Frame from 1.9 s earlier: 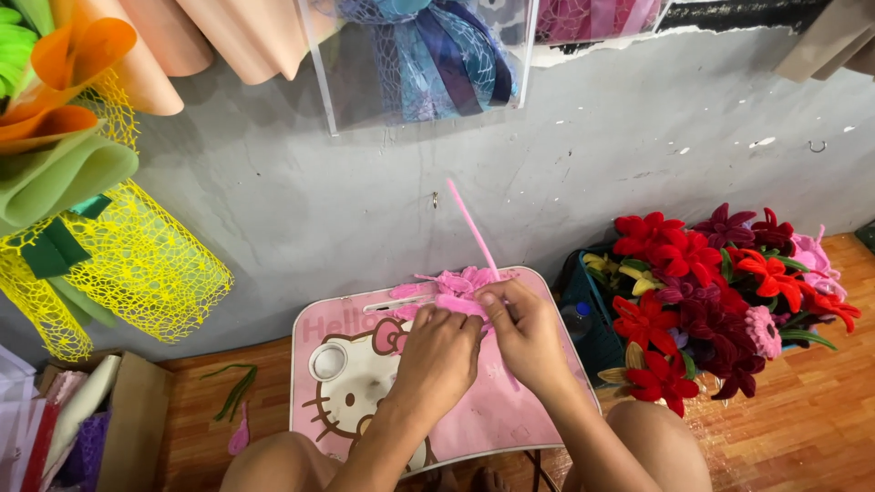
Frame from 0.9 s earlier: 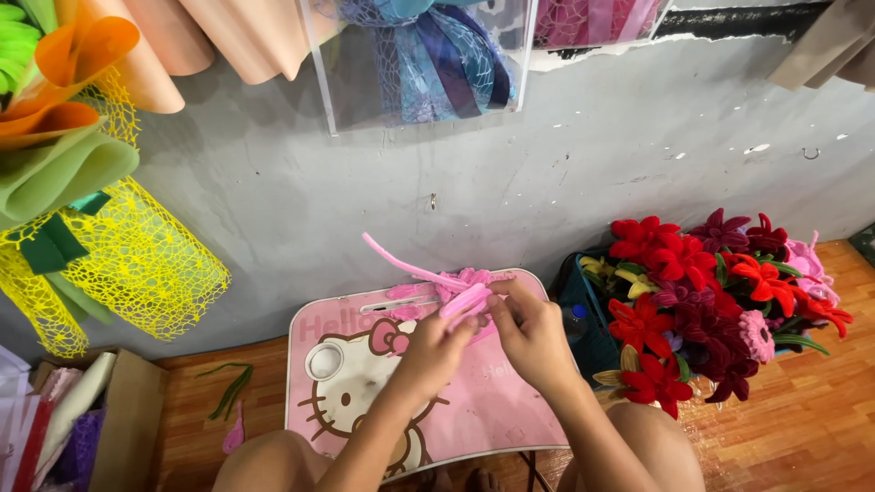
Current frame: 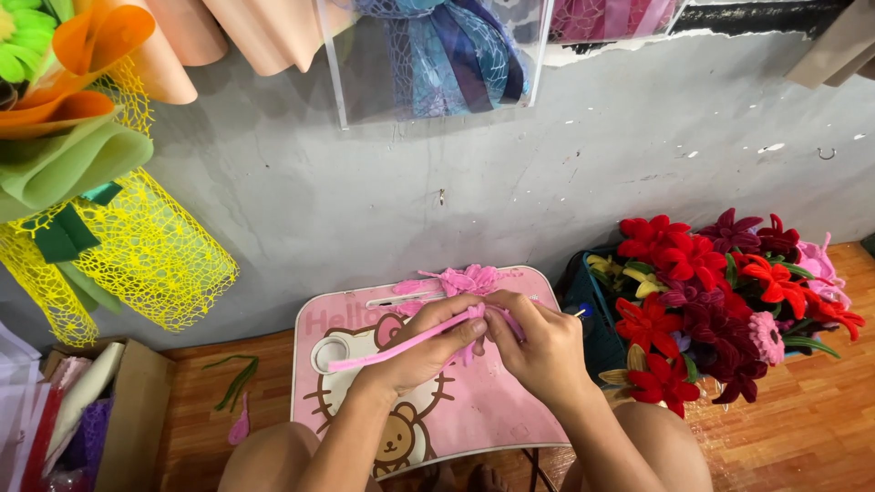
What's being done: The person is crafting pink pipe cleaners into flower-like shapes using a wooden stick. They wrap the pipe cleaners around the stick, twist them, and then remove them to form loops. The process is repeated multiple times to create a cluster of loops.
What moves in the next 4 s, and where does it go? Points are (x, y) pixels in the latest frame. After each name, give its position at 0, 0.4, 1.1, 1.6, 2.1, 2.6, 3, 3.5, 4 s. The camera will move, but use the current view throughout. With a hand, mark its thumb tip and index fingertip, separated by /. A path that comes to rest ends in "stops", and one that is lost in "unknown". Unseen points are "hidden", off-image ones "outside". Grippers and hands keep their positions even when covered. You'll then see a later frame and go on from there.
pink pipe cleaner flower piece: (468, 317) (452, 310) (481, 318) (479, 323) (479, 325) (477, 327) (476, 328) (490, 312) (486, 305)
thin wooden stick: (576, 314) (564, 327) (546, 347) hidden hidden hidden hidden (555, 352) (548, 352)
left hand: (486, 321)/(500, 315) (470, 293)/(480, 312) (466, 315)/(488, 311) (485, 349)/(472, 369) (484, 354)/(470, 375) (483, 359)/(466, 374) (475, 360)/(460, 367) (503, 356)/(479, 284) (487, 327)/(472, 285)
right hand: (492, 311)/(487, 303) (547, 300)/(541, 294) (569, 270)/(563, 264) (504, 315)/(502, 295) (502, 316)/(499, 301) (500, 320)/(494, 302) (499, 318)/(498, 306) (570, 277)/(569, 276) (567, 282)/(567, 280)

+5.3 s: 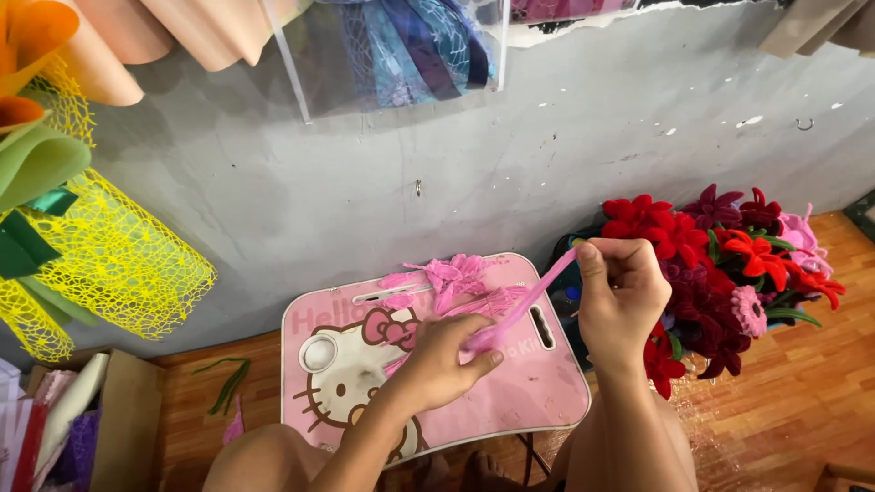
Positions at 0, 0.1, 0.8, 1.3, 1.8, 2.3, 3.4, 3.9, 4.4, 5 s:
pink pipe cleaner flower piece: (499, 328) (497, 321) (511, 314) (437, 325) (424, 330) (443, 326) (462, 349) (434, 302) (383, 286) (430, 298)
thin wooden stick: hidden hidden hidden (540, 319) (552, 321) hidden hidden (582, 308) (545, 322) (501, 338)
left hand: (501, 351)/(494, 346) (502, 352)/(486, 345) (501, 333)/(492, 350) (432, 313)/(426, 341) (430, 337)/(436, 337) (436, 312)/(450, 313) (453, 345)/(445, 348) (432, 317)/(432, 305) (385, 275)/(384, 278) (433, 292)/(434, 300)
right hand: (588, 245)/(593, 250) (584, 246)/(590, 252) (600, 240)/(605, 245) (442, 317)/(434, 318) (441, 333)/(445, 332) (455, 316)/(449, 326) (465, 344)/(459, 352) (480, 314)/(489, 324) (489, 293)/(486, 288) (524, 283)/(510, 293)

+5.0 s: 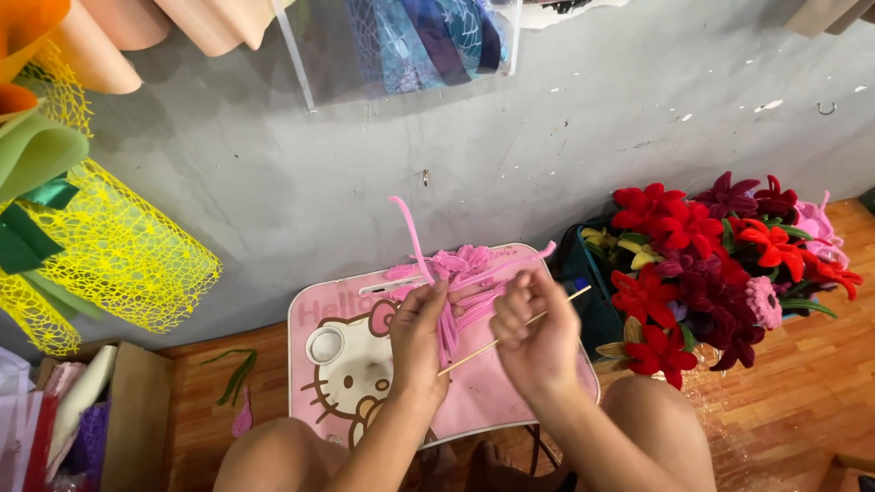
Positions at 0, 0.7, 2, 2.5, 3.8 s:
pink pipe cleaner flower piece: (440, 290) (407, 273) (405, 265) (411, 273) (475, 287)
thin wooden stick: (514, 331) (542, 248) (510, 254) (497, 259) hidden
left hand: (443, 284)/(444, 293) (412, 264)/(415, 270) (406, 271)/(409, 269) (414, 276)/(415, 276) (467, 300)/(462, 303)
right hand: (538, 275)/(523, 285) (542, 262)/(524, 252) (529, 269)/(524, 278) (524, 276)/(513, 287) (503, 294)/(489, 303)

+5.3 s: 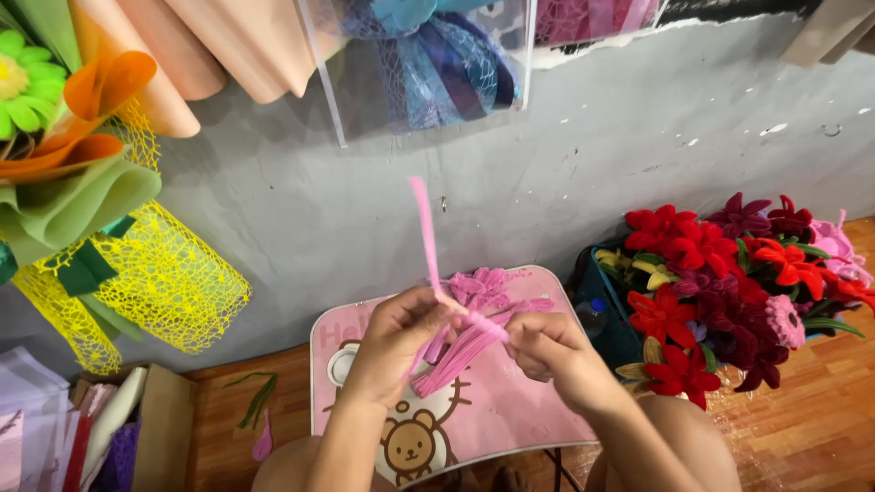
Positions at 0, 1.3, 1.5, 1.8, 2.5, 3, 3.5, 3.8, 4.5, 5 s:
pink pipe cleaner flower piece: (448, 303) (445, 299) (445, 302) (437, 300) (437, 304) (467, 321) (471, 315) (485, 318) (484, 333) (516, 325)
thin wooden stick: (479, 321) (458, 306) (472, 325) (459, 324) (465, 316) (459, 309) (449, 297) (462, 300) (506, 345) (516, 293)
left hand: (452, 314)/(460, 309) (438, 294)/(441, 280) (442, 302)/(454, 294) (440, 302)/(445, 292) (436, 293)/(441, 301) (479, 323)/(484, 327) (478, 312)/(475, 333) (498, 323)/(498, 333) (493, 342)/(490, 330) (505, 342)/(515, 339)
right hand: (514, 332)/(520, 359) (483, 334)/(486, 349) (492, 345)/(494, 367) (478, 350)/(474, 355) (480, 335)/(477, 326) (487, 339)/(495, 356) (500, 331)/(497, 340) (506, 330)/(494, 328) (483, 348)/(517, 373) (529, 316)/(517, 324)

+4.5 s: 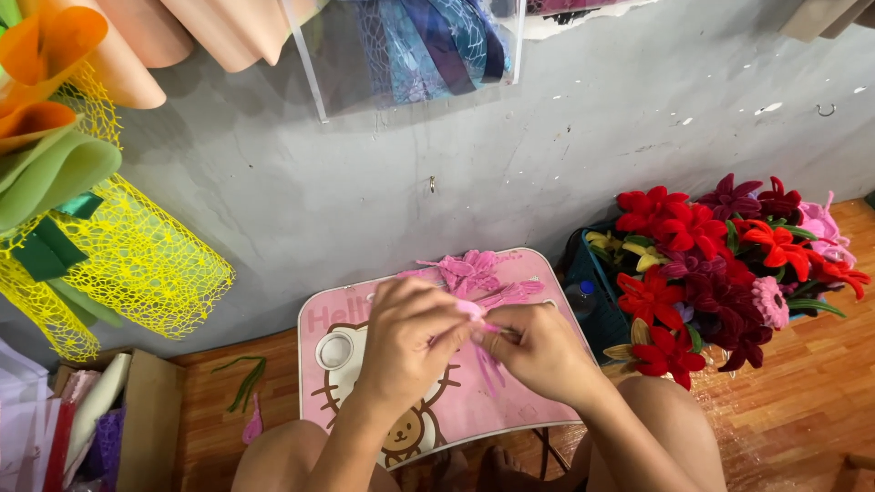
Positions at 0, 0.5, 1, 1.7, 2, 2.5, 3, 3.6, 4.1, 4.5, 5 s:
pink pipe cleaner flower piece: (472, 316) (504, 308) (521, 313) (516, 315) (523, 390) (519, 386) (524, 389) (532, 396) (535, 387) (513, 340) (518, 321)
thin wooden stick: (495, 328) (504, 275) (503, 293) (493, 289) (489, 399) hidden hidden hidden (484, 377) (488, 350) (492, 320)
left hand: (481, 325)/(478, 313) (492, 325)/(503, 321) (485, 323)/(488, 315) (512, 332)/(509, 329) (505, 359)/(499, 360) (491, 340)/(494, 348) (508, 364)/(512, 360) (493, 359)/(485, 365) (494, 345)/(488, 354) (483, 336)/(474, 337) (491, 319)/(494, 337)
right hand: (471, 331)/(505, 356) (517, 299)/(506, 307) (526, 314)/(509, 342) (518, 312)/(536, 335) (529, 406)/(537, 409) (514, 399)/(548, 398) (523, 396)/(531, 401) (536, 407)/(544, 432) (543, 377)/(559, 395) (510, 328)/(524, 341) (523, 329)/(516, 323)

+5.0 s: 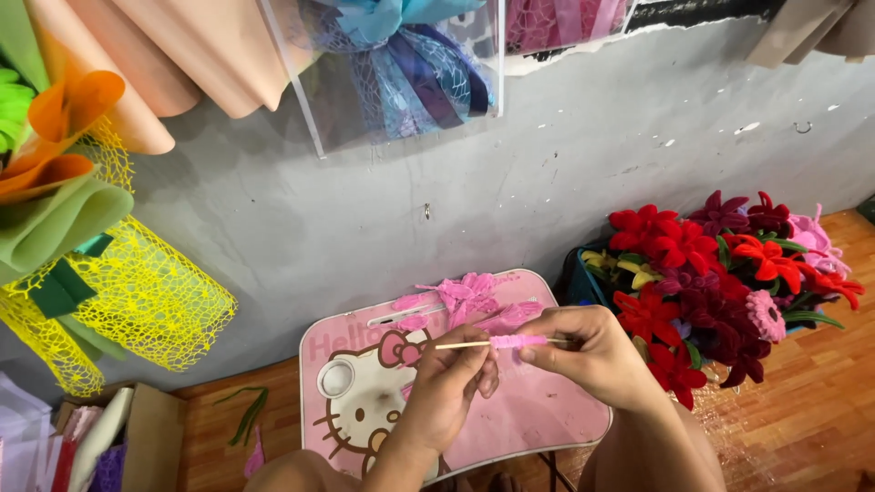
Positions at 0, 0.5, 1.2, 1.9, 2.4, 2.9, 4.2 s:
pink pipe cleaner flower piece: (514, 343) (488, 335) (483, 332) (465, 330) (451, 325) (456, 315) (492, 305)
thin wooden stick: (489, 343) (465, 330) (461, 312) (447, 309) (427, 305) (419, 299) (444, 323)
left hand: (488, 342)/(492, 360) (470, 341)/(461, 359) (453, 308)/(466, 329) (450, 319)/(450, 338) (437, 308)/(441, 316) (424, 303)/(429, 299) (454, 323)/(455, 328)
right hand: (520, 351)/(512, 345) (498, 338)/(496, 330) (489, 333)/(481, 339) (468, 335)/(466, 357) (463, 332)/(456, 313) (454, 327)/(445, 335) (497, 323)/(495, 324)

